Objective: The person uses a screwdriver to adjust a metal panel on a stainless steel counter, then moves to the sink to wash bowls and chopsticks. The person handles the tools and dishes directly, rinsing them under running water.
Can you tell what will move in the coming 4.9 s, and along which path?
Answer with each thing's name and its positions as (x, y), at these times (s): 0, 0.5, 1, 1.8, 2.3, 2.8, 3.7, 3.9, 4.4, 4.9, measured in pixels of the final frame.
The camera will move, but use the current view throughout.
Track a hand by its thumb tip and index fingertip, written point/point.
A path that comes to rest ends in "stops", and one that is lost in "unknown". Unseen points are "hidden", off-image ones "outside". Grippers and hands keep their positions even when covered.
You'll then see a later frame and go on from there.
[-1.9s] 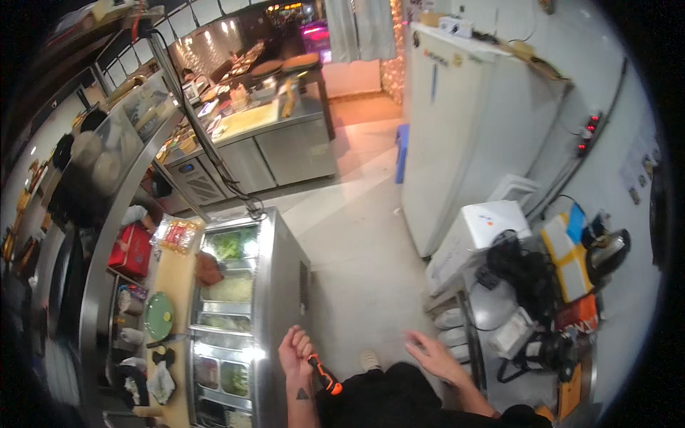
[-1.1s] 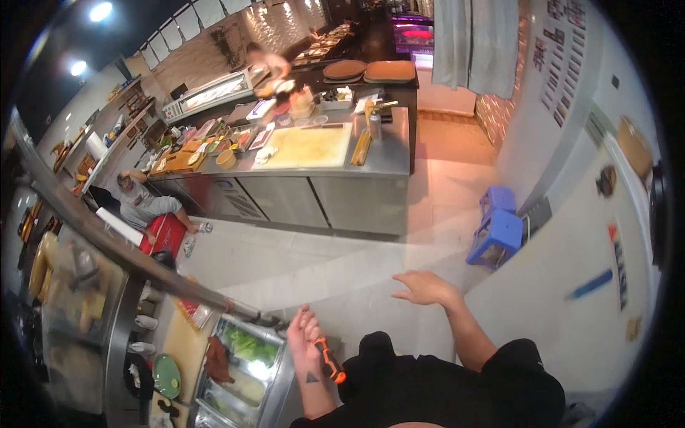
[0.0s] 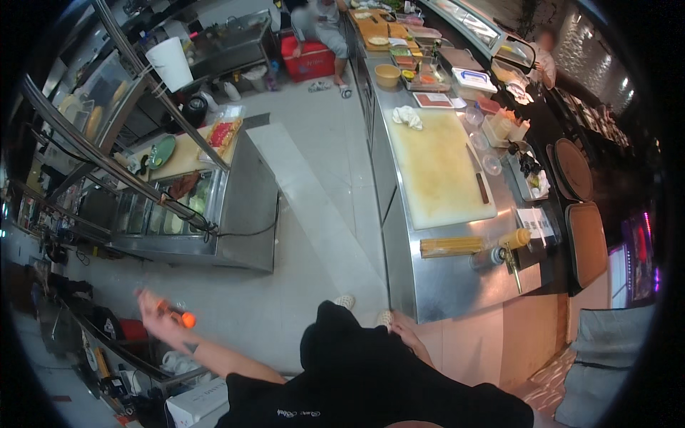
orange and black screwdriver: (174, 314) hidden hidden (183, 375) (136, 360) hidden hidden (46, 289) (53, 279) (59, 276)
left hand: (153, 306)/(151, 294) (255, 256)/(259, 253) (279, 264)/(282, 272) (151, 377)/(155, 374) (121, 369)/(121, 367) (41, 342)/(42, 339) (30, 299)/(30, 298) (44, 296)/(44, 294) (48, 283)/(49, 281) (58, 278)/(58, 278)
right hand: (391, 327)/(389, 329) (407, 333)/(409, 330) (397, 346)/(400, 343) (193, 369)/(203, 376) (53, 306)/(41, 288) (30, 276)/(22, 269) (33, 249)/(29, 244) (44, 266)/(43, 266) (55, 278)/(56, 281) (59, 275)/(61, 278)

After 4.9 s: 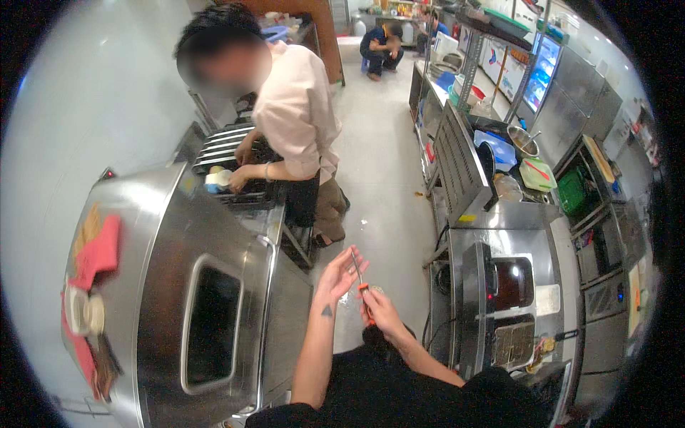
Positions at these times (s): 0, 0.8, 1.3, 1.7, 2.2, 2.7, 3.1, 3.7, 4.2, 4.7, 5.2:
orange and black screwdriver: (363, 288) hidden hidden hidden (416, 175) (345, 212) (328, 255) (327, 262) (322, 259) (330, 281) (345, 281)
small metal screw: hidden hidden hidden hidden hidden (292, 241) (283, 283) (285, 290) (287, 288) (288, 295) (301, 297)
left hand: (348, 252)/(352, 249) (332, 194)/(334, 191) (344, 174)/(346, 171) (342, 171)/(344, 168) (350, 175)/(352, 172) (288, 247)/(288, 242) (280, 292)/(277, 288) (275, 300)/(272, 295) (280, 296)/(277, 292) (284, 303)/(282, 299) (296, 304)/(297, 295)
right hand: (366, 293)/(357, 300) (352, 182)/(354, 186) (358, 179)/(364, 180) (356, 175)/(363, 175) (416, 172)/(418, 179) (354, 208)/(346, 207) (338, 255)/(330, 251) (336, 264)/(325, 254) (333, 262)/(320, 250) (338, 276)/(346, 284) (342, 269)/(357, 291)

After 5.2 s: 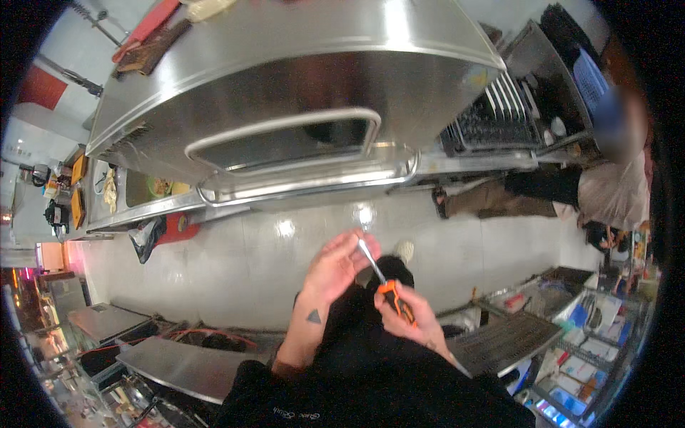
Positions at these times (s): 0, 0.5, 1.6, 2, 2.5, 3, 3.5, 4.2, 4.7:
orange and black screwdriver: (386, 287) (383, 275) (379, 289) (412, 281) (414, 267) (431, 269) (440, 277) (442, 285) (419, 273)
stainless steel dishwasher hood: (284, 96) (284, 96) (284, 96) (284, 96) (284, 96) (284, 96) (284, 96) (284, 96) (278, 64)
small metal screw: (360, 241) (352, 236) (359, 236) (404, 228) (407, 215) (432, 216) (445, 224) (451, 237) hidden
left hand: (349, 237)/(360, 234) (338, 232)/(361, 226) (332, 219)/(351, 216) (321, 238)/(327, 234) (315, 249)/(302, 246) (305, 203)/(310, 195) (308, 189)/(310, 185) (302, 201)/(305, 192) (300, 205)/(304, 194)
right hand: (399, 281)/(377, 303) (378, 282)/(374, 274) (391, 282)/(363, 289) (421, 273)/(398, 276) (424, 262)/(402, 265) (441, 263)/(419, 263) (451, 271)/(429, 271) (453, 282)/(433, 281) (423, 262)/(409, 262)

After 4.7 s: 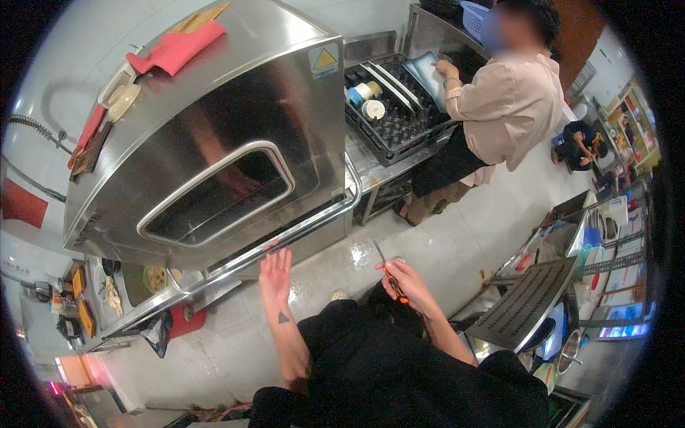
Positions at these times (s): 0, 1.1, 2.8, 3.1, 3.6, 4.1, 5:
orange and black screwdriver: (391, 276) (388, 246) (426, 280) (423, 276) (367, 254) (335, 231) (360, 246)
stainless steel dishwasher hood: (209, 150) (217, 97) (170, 138) (207, 154) stops
left hand: (266, 257)/(267, 248) (210, 271)/(222, 257) (252, 235)/(255, 232) (247, 232)/(252, 228) (248, 238)/(255, 234) (256, 236)/(259, 232) (254, 238)/(259, 232)
right hand: (389, 265)/(378, 271) (386, 242)/(378, 242) (428, 269)/(418, 268) (425, 267)/(415, 266) (362, 251)/(358, 251) (331, 231)/(332, 231) (350, 230)/(351, 230)

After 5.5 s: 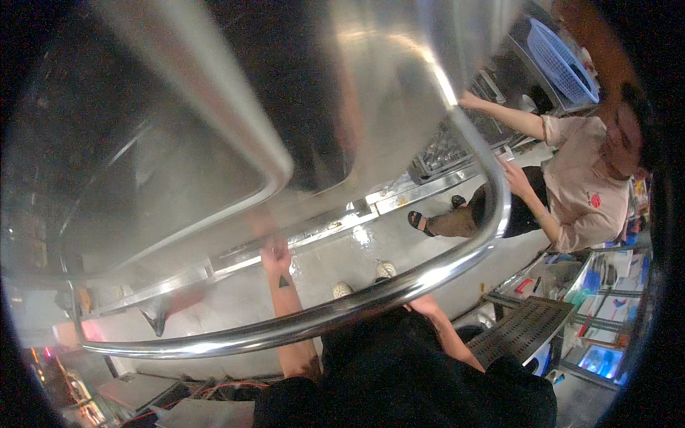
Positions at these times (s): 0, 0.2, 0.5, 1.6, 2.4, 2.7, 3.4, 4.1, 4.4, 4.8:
orange and black screwdriver: (408, 307) (406, 266) (419, 234) (426, 218) (457, 216) (433, 231) (365, 295) (355, 260) (348, 231) (357, 233)
left hand: (267, 241)/(269, 235) (265, 239)/(264, 237) (263, 235)/(265, 234) (286, 254)/(282, 251) (348, 285)/(348, 289) (354, 291)/(342, 289) (361, 312)/(355, 296) (313, 328)/(305, 322) (333, 312)/(325, 304) (320, 320)/(314, 315)
right hand: (400, 291)/(399, 287) (407, 275)/(407, 263) (426, 242)/(423, 233) (431, 223)/(432, 213) (452, 193)/(447, 202) (432, 238)/(433, 228) (360, 305)/(359, 293) (361, 266)/(362, 253) (355, 240)/(359, 226) (338, 225)/(346, 218)

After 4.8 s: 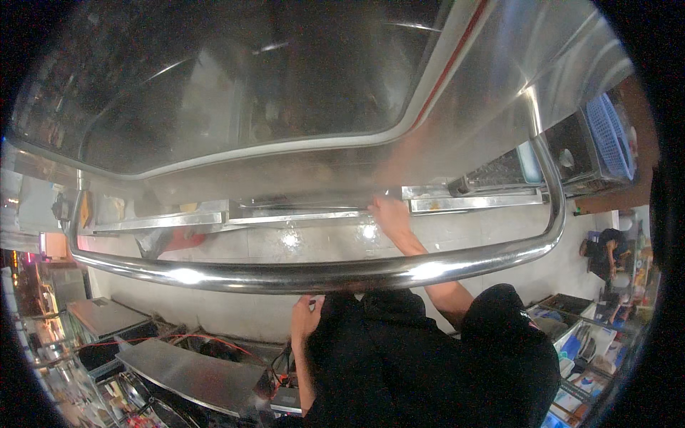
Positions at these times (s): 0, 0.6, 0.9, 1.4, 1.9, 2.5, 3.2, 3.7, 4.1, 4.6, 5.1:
orange and black screwdriver: (388, 221) (400, 226) (380, 210) (373, 206) (373, 248) (353, 302) (464, 388) (485, 416) (464, 374) (338, 241) hidden
metal knife: hidden hidden hidden hidden hidden hidden outside outside (501, 337) (485, 190) (459, 183)
left hand: (323, 296)/(317, 289) (311, 197)/(314, 196) (304, 201)/(308, 200) (313, 207)/(315, 208) (342, 251)/(353, 249) (342, 285)/(347, 291) (455, 385)/(455, 381) (476, 412)/(477, 409) (468, 365)/(469, 364) (333, 231)/(327, 228) (312, 217)/(311, 213)
right hand: (370, 208)/(379, 204) (402, 232)/(411, 223) (376, 214)/(383, 210) (368, 209)/(373, 211) (410, 260)/(406, 259) (423, 246)/(419, 240) outside outside (444, 346)/(437, 346) (486, 208)/(476, 199) (456, 211)/(443, 201)

